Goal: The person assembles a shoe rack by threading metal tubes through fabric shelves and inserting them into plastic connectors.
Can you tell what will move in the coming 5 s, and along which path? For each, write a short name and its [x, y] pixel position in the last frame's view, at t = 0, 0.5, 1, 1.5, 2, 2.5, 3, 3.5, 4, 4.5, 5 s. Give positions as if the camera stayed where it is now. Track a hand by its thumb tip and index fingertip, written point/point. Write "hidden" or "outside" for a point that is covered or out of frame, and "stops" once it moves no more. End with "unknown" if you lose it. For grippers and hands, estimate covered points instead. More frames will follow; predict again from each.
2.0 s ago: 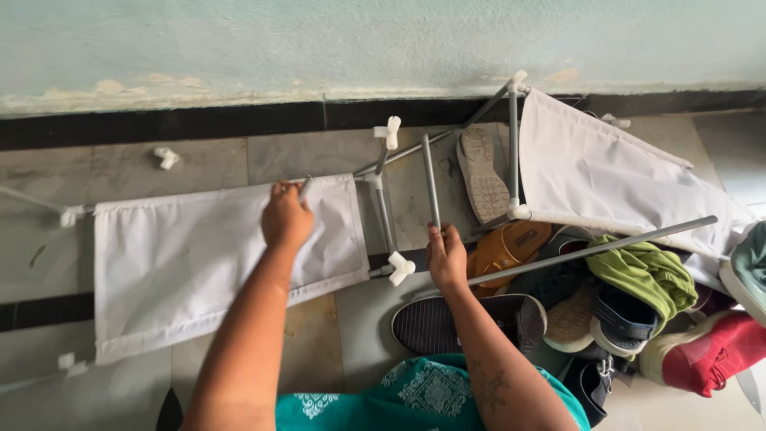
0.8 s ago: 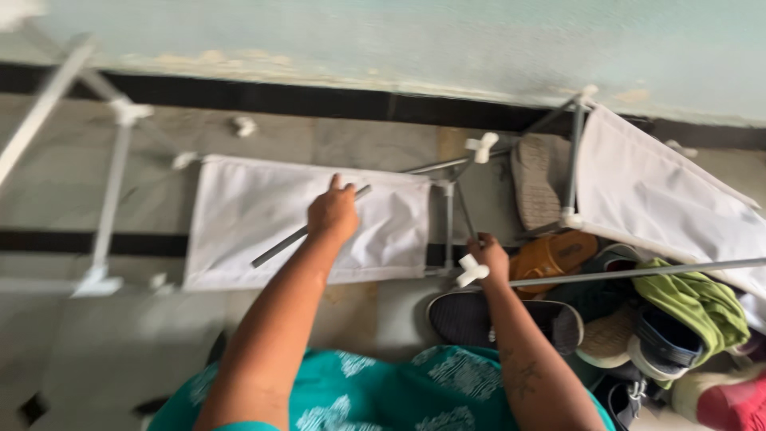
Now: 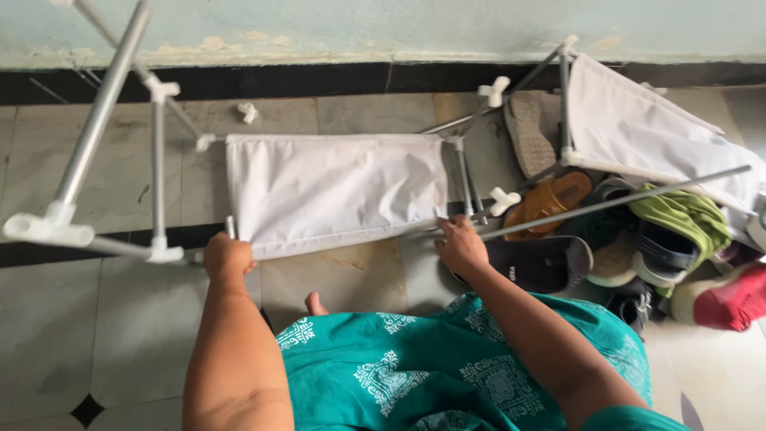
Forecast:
short grey metal tube: [232, 245] [242, 257] [202, 287] [222, 246] [212, 278] [239, 237] [199, 262] [127, 307] [484, 245] [662, 123] [581, 127]
shoe rack frame with white fabric shelf: [335, 192] [342, 175] [339, 178] [333, 161] [357, 160] [361, 160] [353, 161] [363, 170] [363, 170] [366, 176] [333, 195]
left hand: [241, 247]/[243, 246] [271, 231]/[271, 219] [205, 244]/[196, 229] [241, 241]/[228, 236] [247, 246]/[240, 235] [248, 246]/[243, 235] [241, 247]/[240, 231] [187, 279]/[210, 254] [549, 255]/[570, 247] [424, 233]/[422, 202] [366, 242]/[369, 239]
right hand: [436, 240]/[440, 219] [439, 237]/[446, 215] [380, 243]/[381, 216] [281, 178]/[288, 143] [252, 173]/[253, 127] [254, 174]/[249, 125] [271, 180]/[268, 128] [414, 241]/[412, 203] [446, 254]/[442, 221] [626, 163]/[606, 149] [573, 156]/[555, 148]

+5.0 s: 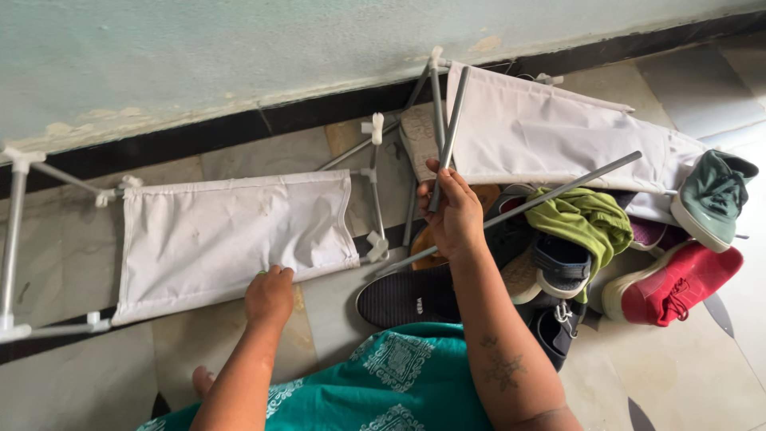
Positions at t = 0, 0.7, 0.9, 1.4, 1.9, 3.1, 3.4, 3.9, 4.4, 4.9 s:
short grey metal tube: [449, 138] [427, 161] [397, 168] [387, 196] [382, 190] [411, 174] [415, 161] [409, 163] stops
left hand: [283, 283]/[288, 278] [362, 272]/[355, 240] [388, 265]/[368, 240] [384, 261]/[371, 237] [380, 250]/[378, 225] [374, 222]/[361, 183] [387, 141]/[389, 95] [377, 131]/[379, 133] [382, 127]/[380, 128] [386, 128]/[383, 130]
right hand: [446, 171]/[429, 164] [403, 196]/[400, 193] [391, 225]/[394, 217] [377, 234]/[380, 234] [376, 234]/[379, 232] [398, 217]/[403, 215] [403, 204]/[408, 203] [400, 202]/[405, 204] stops

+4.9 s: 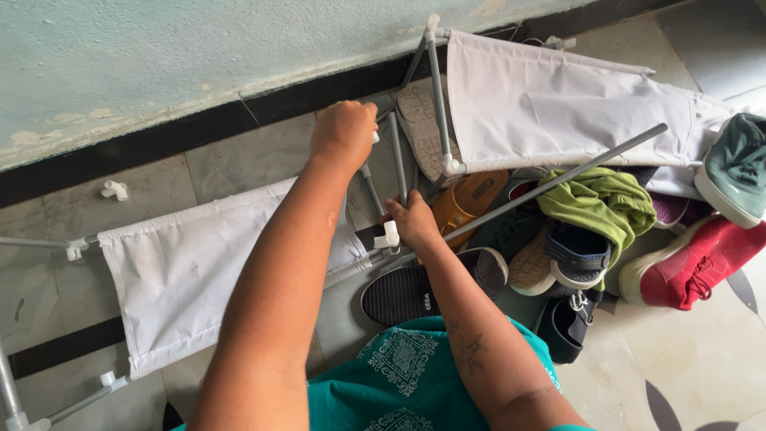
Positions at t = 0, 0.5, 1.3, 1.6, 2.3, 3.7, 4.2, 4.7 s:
short grey metal tube: [399, 162] [395, 144] [407, 166] [404, 168] [392, 174] [381, 167] [378, 169] [386, 173]
metal tube with white plastic connector: [372, 141] [353, 154] stops
left hand: [371, 121]/[368, 124] [343, 235]/[342, 216] [386, 265]/[378, 254] [389, 263]/[382, 252] [394, 263]/[382, 239] [393, 266]/[381, 246] [395, 264]/[382, 248] [375, 233]/[359, 219]
right hand: [389, 199]/[397, 202] [414, 179]/[407, 188] [392, 184]/[389, 193] [388, 188]/[386, 199] [380, 194]/[377, 199] [374, 198]/[373, 206] [379, 200]/[372, 199] [383, 198]/[384, 184]

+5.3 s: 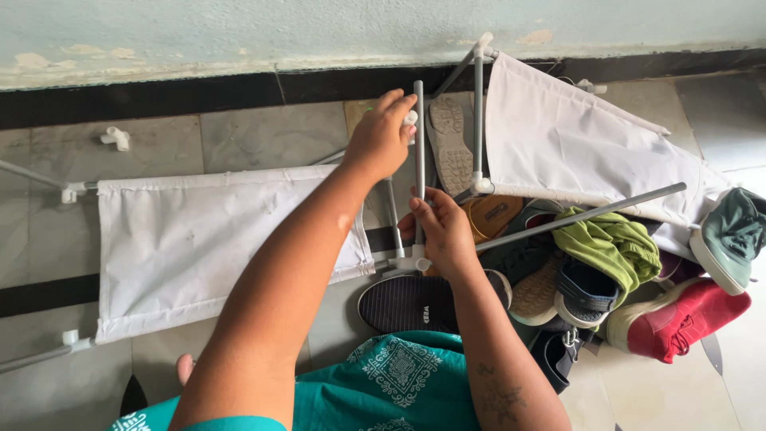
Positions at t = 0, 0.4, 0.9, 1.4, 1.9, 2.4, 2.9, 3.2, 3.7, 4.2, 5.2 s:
short grey metal tube: [420, 163] [415, 170] [429, 163] [457, 145] [458, 143] [451, 160] [180, 254] [46, 224] [23, 240] [16, 240] [53, 223]
metal tube with white plastic connector: [407, 126] [405, 127] [402, 131] [401, 134] [377, 134] stops
left hand: [410, 126]/[413, 93] [404, 114]/[423, 86] [405, 116]/[421, 102] [405, 120]/[422, 103] [342, 193]/[321, 157] [329, 283]/[319, 250] outside outside outside outside outside
right hand: [414, 199]/[409, 193] [407, 210]/[406, 201] [422, 199]/[413, 195] [430, 192]/[431, 181] [440, 196]/[434, 182] [462, 176]/[438, 178] [190, 288]/[174, 267] [25, 257]/[48, 245] [0, 261]/[39, 241] outside/[25, 246] [47, 259]/[57, 243]

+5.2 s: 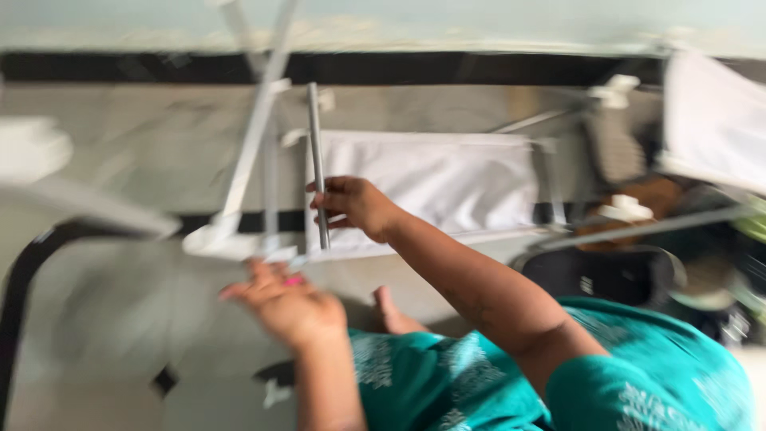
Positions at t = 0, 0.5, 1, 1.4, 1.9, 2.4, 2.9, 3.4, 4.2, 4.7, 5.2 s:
short grey metal tube: [318, 165] outside [716, 158] [688, 162] [633, 168] [601, 213] [595, 229] [540, 217] [517, 199] [530, 226] [530, 226]
shoe rack frame with white fabric shelf: [421, 192] [421, 192] [421, 192] [383, 172] [352, 162] [352, 169] [352, 169] [352, 169] [347, 164] [345, 165] [356, 162]
metal crossbar with white corner connectors: [553, 189] [553, 189] [553, 189] [553, 189] [553, 189] [553, 189] [553, 189] [553, 189] [503, 195] [508, 184] [504, 190]
left hand: [224, 299]/[254, 254] [229, 318]/[211, 305] [475, 263]/[460, 225] [432, 225]/[410, 225] [413, 234]/[379, 212] [436, 299]/[418, 283] [454, 344]/[435, 332] [467, 281]/[457, 261] [467, 244]/[468, 238] [469, 246]/[464, 238] [480, 222]/[477, 215]
right hand: [318, 193]/[310, 183] [753, 198]/[722, 177] [692, 176]/[664, 171] [654, 176]/[631, 172] [587, 188]/[576, 183] [563, 225]/[554, 218] [548, 255]/[560, 225] [530, 260]/[534, 227] [479, 247]/[485, 240] [499, 233]/[514, 233] [492, 247]/[489, 235]

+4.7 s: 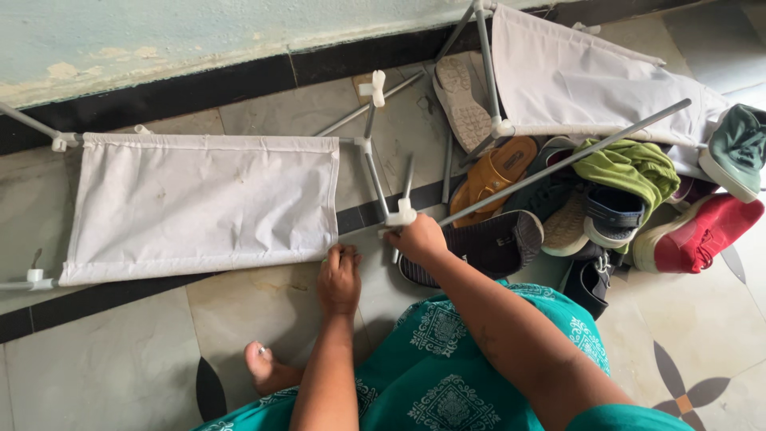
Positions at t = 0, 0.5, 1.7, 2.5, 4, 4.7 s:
shoe rack frame with white fabric shelf: [203, 206] [204, 203] [194, 219] [195, 220] [199, 208] [199, 208]
metal crossbar with white corner connectors: [377, 187] [372, 195] [383, 219] [393, 219] [369, 172] [381, 172]
metal tube with white plastic connector: [372, 110] [372, 110] [376, 137] [377, 140] [515, 189] [166, 217]
left hand: [359, 256]/[353, 248] [352, 233]/[349, 226] [333, 163]/[334, 155] [330, 168]/[330, 156] [296, 230]/[308, 222] [175, 250]/[124, 259]
right hand: [385, 236]/[400, 231] [379, 252]/[375, 240] [368, 175]/[357, 157] [375, 174]/[375, 166] [430, 159]/[427, 156] [370, 217]/[379, 225]

